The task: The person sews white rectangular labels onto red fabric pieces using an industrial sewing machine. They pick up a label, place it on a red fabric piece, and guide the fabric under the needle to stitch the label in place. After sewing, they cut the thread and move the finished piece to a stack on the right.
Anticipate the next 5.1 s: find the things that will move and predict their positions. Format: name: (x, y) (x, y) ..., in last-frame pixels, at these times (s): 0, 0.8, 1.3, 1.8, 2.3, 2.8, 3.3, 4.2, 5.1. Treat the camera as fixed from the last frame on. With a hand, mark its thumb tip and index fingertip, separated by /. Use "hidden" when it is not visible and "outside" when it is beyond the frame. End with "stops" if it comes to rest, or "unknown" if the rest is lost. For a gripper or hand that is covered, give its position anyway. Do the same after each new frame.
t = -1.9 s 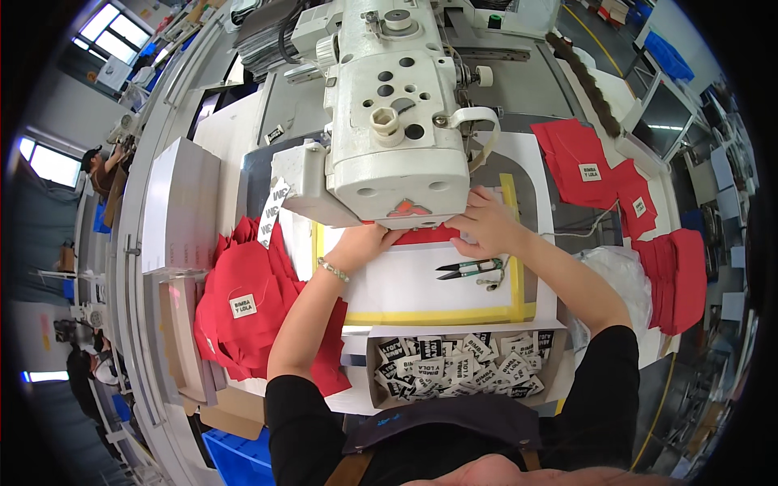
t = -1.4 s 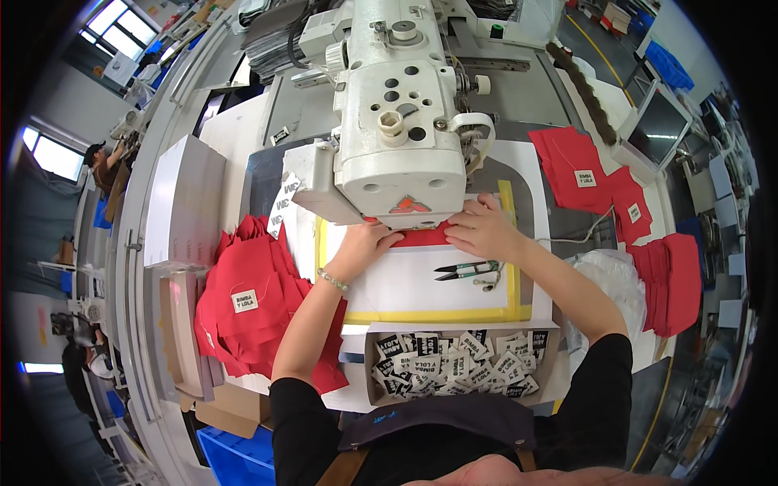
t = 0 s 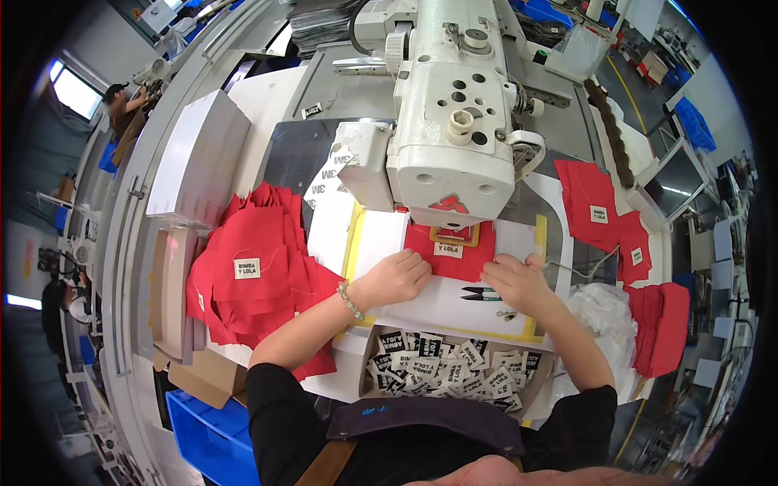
red fabric piece with sewn label: (449, 250) (445, 264) (429, 261) (376, 278) (371, 275) (377, 267) (423, 347) (430, 353) (442, 334)
black and green thread snips: (489, 294) (501, 294) (496, 268) (440, 258) (443, 273) stops
left hand: (415, 280)/(425, 269) (395, 292)/(414, 281) (392, 300)/(400, 295) (364, 340)/(375, 333) (346, 294)/(348, 288) (341, 273)/(345, 269) (384, 397)/(382, 393) (385, 402)/(382, 399) (390, 387)/(391, 383)
right hand: (496, 284)/(487, 278) (510, 308)/(511, 305) (498, 287)/(492, 263) (455, 266)/(440, 246) (444, 280)/(438, 250) (421, 283)/(417, 272) (472, 400)/(470, 384) (463, 363)/(442, 352) (485, 340)/(457, 329)

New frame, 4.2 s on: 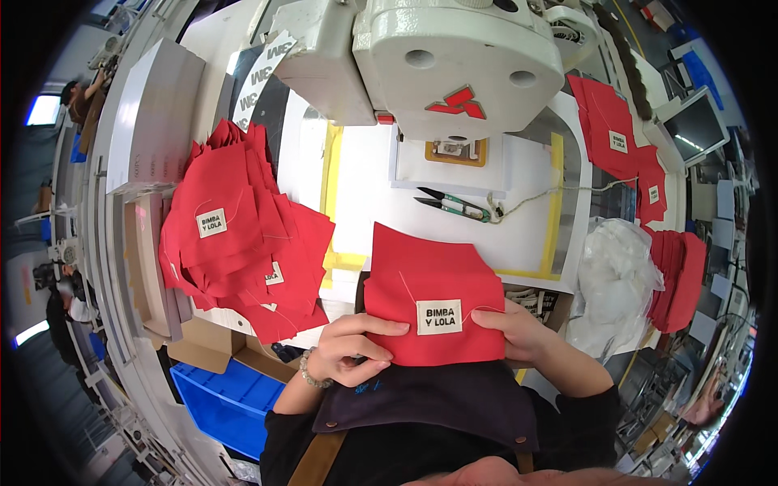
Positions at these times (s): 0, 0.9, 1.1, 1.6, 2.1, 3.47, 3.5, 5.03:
red fabric piece with sewn label: (434, 300) (446, 278) (447, 280) (448, 276) (452, 277) (455, 279) (453, 279) (212, 249)
left hand: (386, 360)/(381, 358) (389, 345)/(390, 340) (391, 346)/(392, 342) (393, 340)/(390, 337) (393, 340)/(392, 335) (402, 341)/(398, 333) (403, 340)/(399, 331) (188, 271)/(166, 261)
right hand: (473, 310)/(447, 293) (499, 282)/(465, 268) (505, 277)/(470, 268) (500, 290)/(477, 262) (477, 313)/(481, 269) (482, 301)/(492, 238) (482, 301)/(493, 237) (540, 236)/(536, 216)

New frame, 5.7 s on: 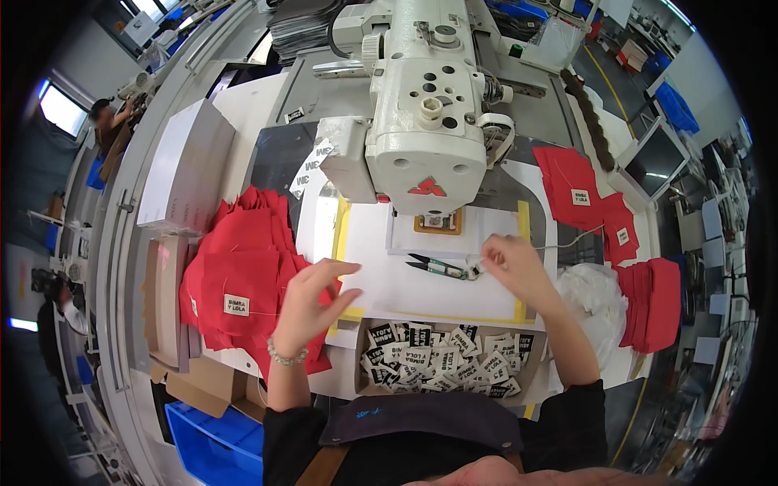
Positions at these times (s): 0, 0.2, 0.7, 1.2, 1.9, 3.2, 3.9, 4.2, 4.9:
black and green thread snips: (438, 267) (438, 267) (441, 266) (502, 270) (488, 272) stops
thin white backing sheet: (475, 260) (425, 297) (425, 279) (417, 269) (433, 284) (439, 232) stops
left hand: (355, 294)/(354, 268) (418, 305)/(422, 273) (413, 283)/(411, 277) (401, 274)/(400, 267) (424, 294)/(428, 275) (431, 271)/(446, 249) (437, 287)/(438, 238) (439, 286)/(438, 236) (443, 272)/(430, 226)
right hand: (483, 266)/(487, 258) (440, 309)/(445, 295) (452, 280)/(458, 264) (514, 282)/(521, 264) (443, 294)/(444, 292) (451, 257)/(458, 250) (461, 258)/(462, 235) stops

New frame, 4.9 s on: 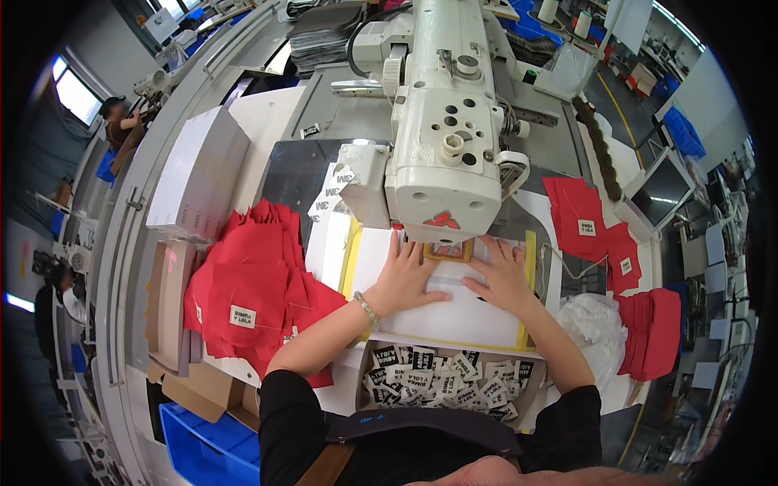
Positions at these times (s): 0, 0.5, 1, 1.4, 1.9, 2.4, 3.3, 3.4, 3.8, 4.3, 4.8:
plain red fabric piece: hidden hidden (663, 328) (661, 331) (663, 331) (663, 328) (513, 251) (511, 254) (509, 261) (506, 270) (504, 270)
left hand: (447, 297)/(437, 251) (448, 298)/(442, 250) (390, 320)/(395, 280) (415, 318)/(425, 280) (414, 323)/(429, 283) (414, 323)/(435, 280) (458, 297)/(484, 296) (474, 299)/(497, 299) (476, 295)/(489, 292) (454, 301)/(466, 296) (444, 295)/(458, 288)
right hand: (466, 283)/(468, 263) (478, 285)/(480, 259) (632, 356)/(639, 351) (653, 363)/(654, 361) (654, 363)/(655, 362) (657, 359)/(659, 356) (502, 280)/(508, 276) (500, 285)/(505, 280) (501, 299)/(513, 281) (535, 315)/(533, 300) (530, 318)/(522, 300)

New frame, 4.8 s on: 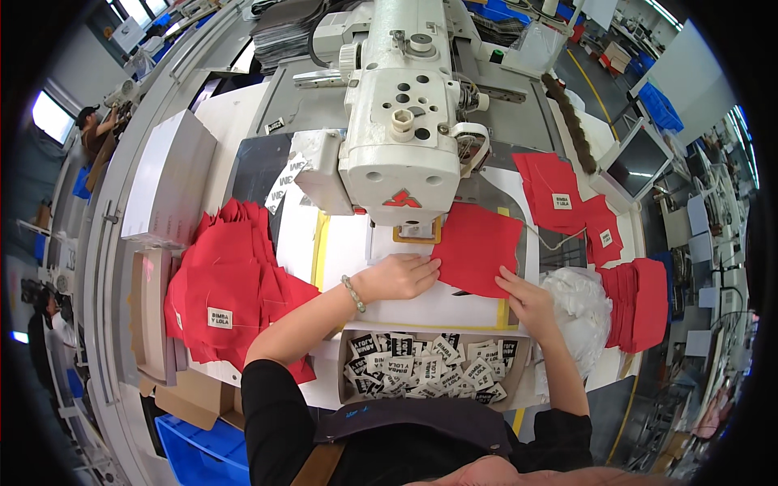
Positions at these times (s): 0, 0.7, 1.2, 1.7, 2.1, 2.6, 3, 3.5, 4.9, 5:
plain red fabric piece: (478, 249) (417, 239) stops
left hand: (420, 279)/(433, 271) (369, 262)/(379, 249) (379, 267)/(375, 250) (378, 268)/(373, 254) (379, 267)/(373, 258) (377, 267)/(373, 257) (378, 266)/(369, 260) (375, 267)/(372, 253) (378, 267)/(374, 241) (381, 266)/(373, 236)
right hand: (510, 296)/(500, 279) (460, 258)/(447, 241) (455, 258)/(446, 243) (456, 257)/(445, 244) (465, 259)/(446, 246) (477, 258)/(464, 254) (475, 262)/(463, 257) (472, 265)/(462, 259) stops

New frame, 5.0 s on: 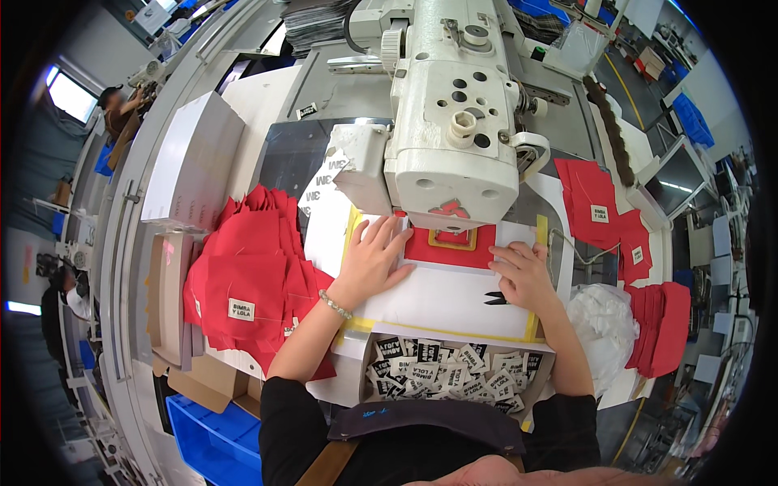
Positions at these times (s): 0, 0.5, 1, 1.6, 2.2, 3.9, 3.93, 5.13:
left hand: (413, 265)/(407, 234) (422, 262)/(415, 237) (416, 268)/(412, 250) (396, 254)/(409, 247) (415, 256)/(409, 249) (439, 358)/(453, 351) (439, 358)/(453, 350) (454, 340)/(455, 336)
right hand: (506, 275)/(496, 268) (500, 265)/(496, 259) (489, 262)/(496, 253) (490, 261)/(494, 252) (487, 261)/(491, 239) (484, 368)/(480, 359) (484, 368)/(479, 359) (488, 340)/(488, 334)

